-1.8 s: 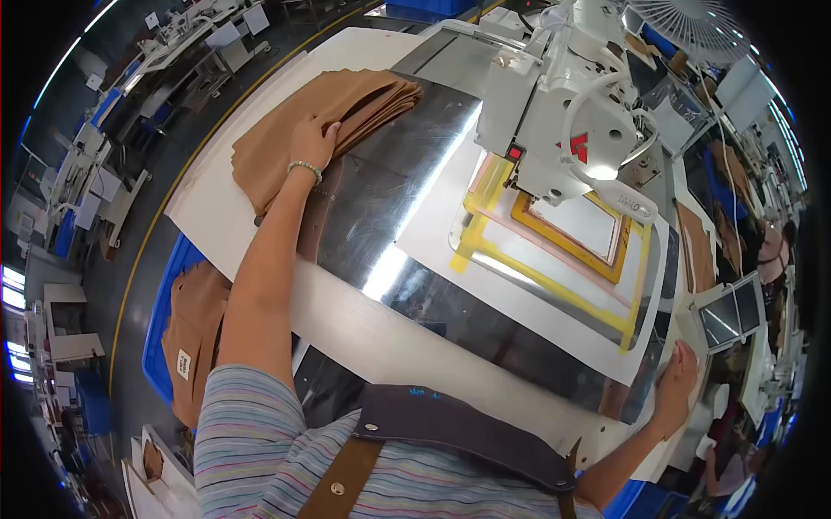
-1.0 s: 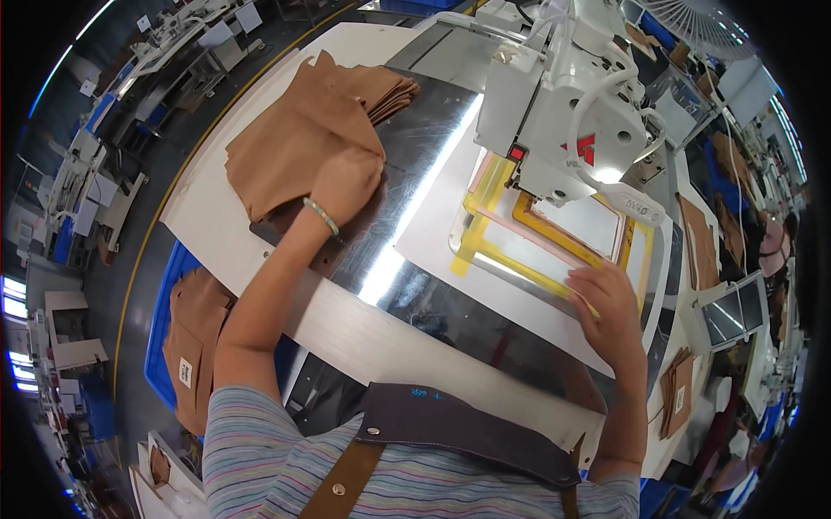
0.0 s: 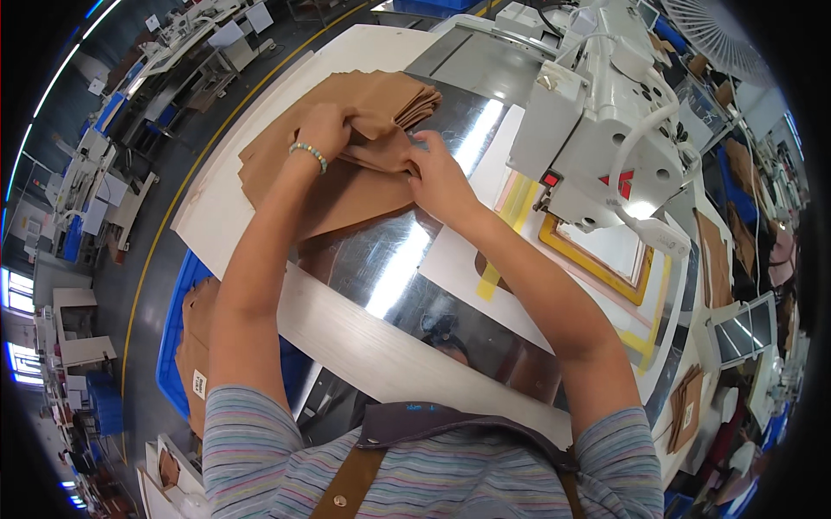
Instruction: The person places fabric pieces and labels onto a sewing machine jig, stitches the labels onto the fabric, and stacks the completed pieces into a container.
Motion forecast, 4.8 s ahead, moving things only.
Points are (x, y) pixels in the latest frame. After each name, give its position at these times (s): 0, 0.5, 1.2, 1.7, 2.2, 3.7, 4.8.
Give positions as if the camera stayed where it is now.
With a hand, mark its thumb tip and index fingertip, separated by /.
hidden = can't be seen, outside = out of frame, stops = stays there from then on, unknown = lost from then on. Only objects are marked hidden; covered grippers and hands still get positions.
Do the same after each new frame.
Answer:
large brown fabric panel: (353, 186) (375, 203) (416, 199) (459, 197) (580, 227) (592, 234) (593, 235)
left hand: (346, 125)/(353, 117) (407, 89)/(413, 50) (303, 255)/(309, 244) (322, 213)/(332, 203) (462, 216)/(482, 207) (491, 246)/(510, 217) (471, 238)/(497, 220)
right hand: (413, 178)/(406, 164) (426, 263)/(420, 224) (504, 265)/(501, 261) (534, 282)/(537, 275) (633, 319)/(633, 320) (634, 338)/(647, 309) (628, 337)/(643, 309)

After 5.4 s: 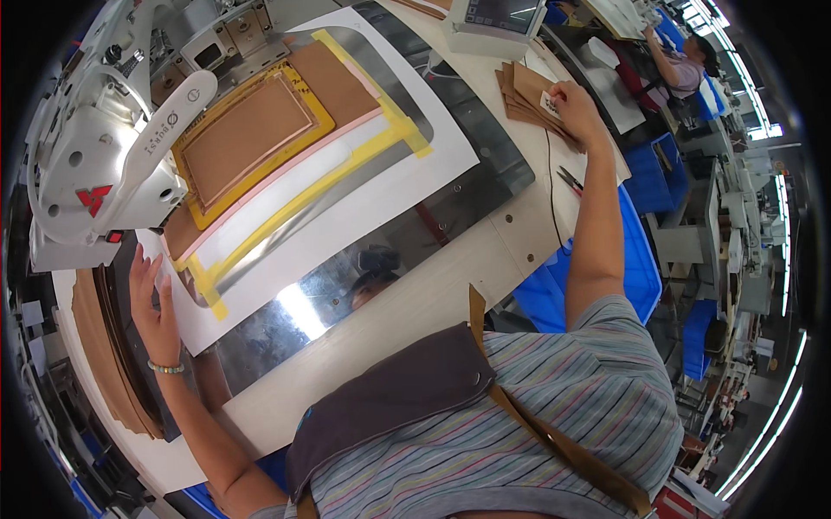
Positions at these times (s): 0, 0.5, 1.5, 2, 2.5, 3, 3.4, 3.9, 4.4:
small brown fabric piece with white label: (545, 101) (252, 112) (241, 144) (246, 137) (251, 132) (253, 129) (251, 124) (248, 128) (254, 162)
left hand: (161, 281)/(156, 255) (171, 238)/(162, 224) (189, 195)/(195, 166) (200, 182)/(200, 159) (200, 183)/(193, 167) (188, 198)/(177, 181) (186, 188)/(178, 171) (182, 188)/(178, 172) (162, 210)/(162, 198)
right hand: (556, 96)/(552, 94) (268, 90)/(246, 95) (238, 143)/(227, 149) (225, 166)/(222, 163) (230, 183)/(211, 196) (230, 182)/(212, 196) (227, 177)/(208, 191) (227, 178)/(212, 190) (223, 172)/(211, 176)

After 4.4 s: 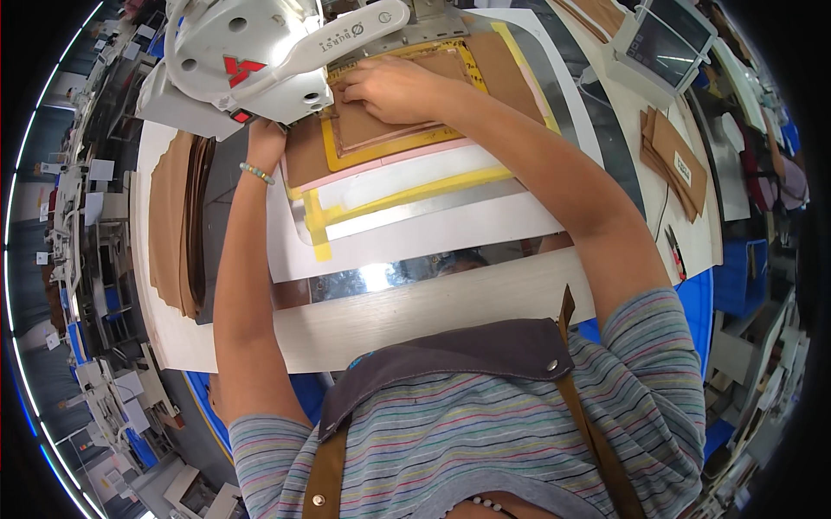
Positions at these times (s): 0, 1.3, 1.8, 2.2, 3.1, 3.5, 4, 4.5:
large brown fabric panel: (405, 110) (407, 138) (405, 141) (397, 143) (346, 156) (324, 163) (300, 173) (300, 169)
small brown fabric piece with white label: (396, 104) (408, 135) (405, 136) (395, 140) (342, 155) (316, 161) (291, 175) (285, 176)
left hand: (284, 116)/(287, 105) (370, 168)/(380, 138) (376, 163)/(383, 129) (380, 160)/(389, 123) (377, 160)/(379, 133) (366, 162)/(365, 132) (345, 164)/(343, 131) (330, 218)/(338, 186)
right hand: (363, 101)/(349, 101) (483, 115)/(458, 99) (485, 117)/(456, 97) (476, 112)/(454, 100) (424, 128)/(402, 114) (393, 136)/(377, 124) (426, 144)/(410, 131) (380, 188)/(355, 181)

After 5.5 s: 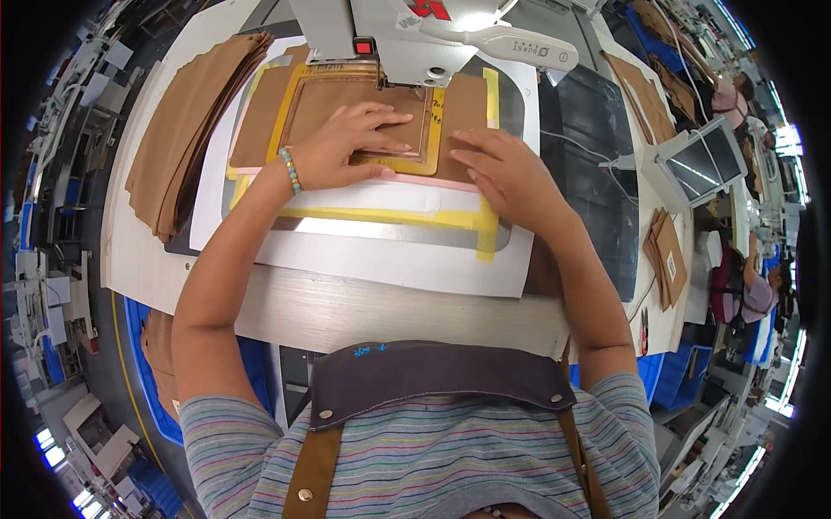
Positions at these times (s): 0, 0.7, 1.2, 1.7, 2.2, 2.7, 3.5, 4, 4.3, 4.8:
large brown fabric panel: (360, 119) (363, 89) (369, 87) (355, 90) (419, 86) (469, 99) (257, 104) (161, 363) (171, 366) (171, 366)
small brown fabric piece with white label: (357, 117) (363, 86) (367, 87) (367, 87) (367, 87) (482, 97) (261, 101) (164, 367) (174, 392) (174, 392)
left hand: (386, 177)/(406, 152) (392, 126)/(411, 110) (283, 95)/(287, 77) (243, 112)/(244, 94) (288, 95)/(299, 89) (352, 84)/(357, 71) (146, 118)/(151, 121) (142, 424)/(142, 421) (179, 434)/(177, 443) (139, 331)/(132, 334)
right hand: (476, 174)/(459, 158) (492, 153)/(482, 140) (484, 156)/(475, 144) (486, 153)/(481, 140) (665, 170)/(671, 175) (488, 143)/(490, 144) (486, 161)/(481, 148) (478, 160)/(471, 145) (478, 159)/(470, 144) (467, 163)/(461, 152)

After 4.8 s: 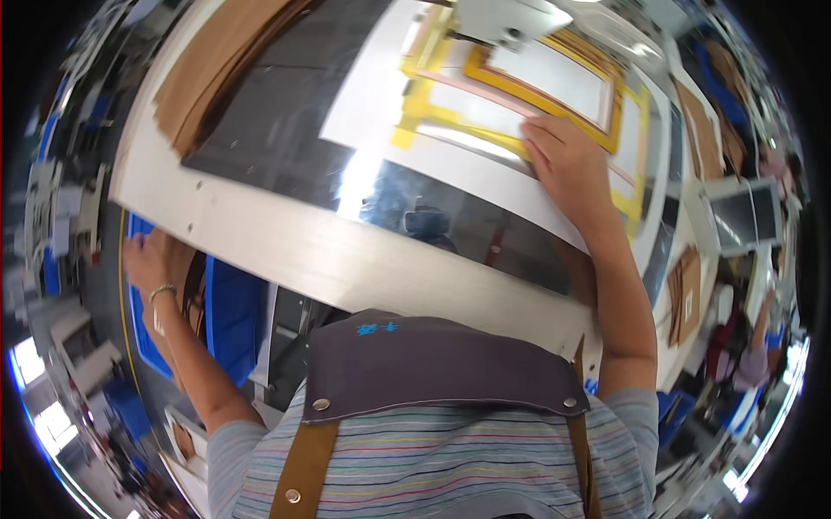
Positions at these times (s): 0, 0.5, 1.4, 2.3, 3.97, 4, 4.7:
large brown fabric panel: (214, 65) (214, 65) (214, 65) (214, 65) (214, 65) (225, 44) (238, 40)
thin white strip: hidden (510, 125) (547, 107) (542, 86) hidden hidden hidden
left hand: (145, 235)/(136, 236) (489, 126)/(496, 103) (463, 104)/(480, 92) (464, 115)/(469, 78) (326, 20)/(322, 4) (303, 15)/(297, 4) outside/(270, 1)
right hand: (529, 143)/(526, 130) (538, 143)/(534, 136) (568, 114)/(561, 112) (541, 88)/(534, 81) (641, 132)/(630, 119) stops

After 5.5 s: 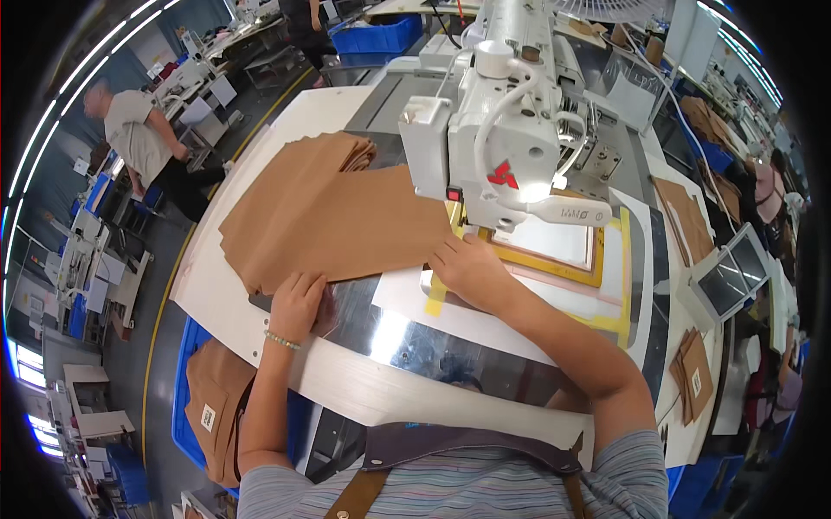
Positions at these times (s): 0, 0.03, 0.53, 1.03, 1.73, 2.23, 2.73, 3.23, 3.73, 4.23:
large brown fabric panel: (357, 227) (359, 225) (373, 221) (416, 220) (540, 231) (541, 229) (535, 229) (546, 230) stops
small brown fabric piece with white label: (695, 376) (695, 376) (695, 376) (695, 376) (695, 376) (695, 376) (695, 376) (695, 376) (697, 370) (695, 319)
left hand: (321, 289)/(325, 278) (313, 291)/(316, 280) (289, 279)/(296, 265) (324, 251)/(334, 235) (430, 252)/(448, 234) (426, 258)/(439, 235) (422, 263)/(439, 232) (421, 264)/(440, 239) (415, 254)/(436, 231) (410, 251)/(430, 225)
right hand: (443, 270)/(440, 263) (446, 269)/(443, 263) (467, 267)/(466, 262) (516, 274)/(514, 270) (608, 306)/(617, 282) (600, 315)/(607, 288) (605, 315)/(610, 288) (603, 319)/(609, 293) (712, 349)/(716, 341) (692, 328)/(698, 328)

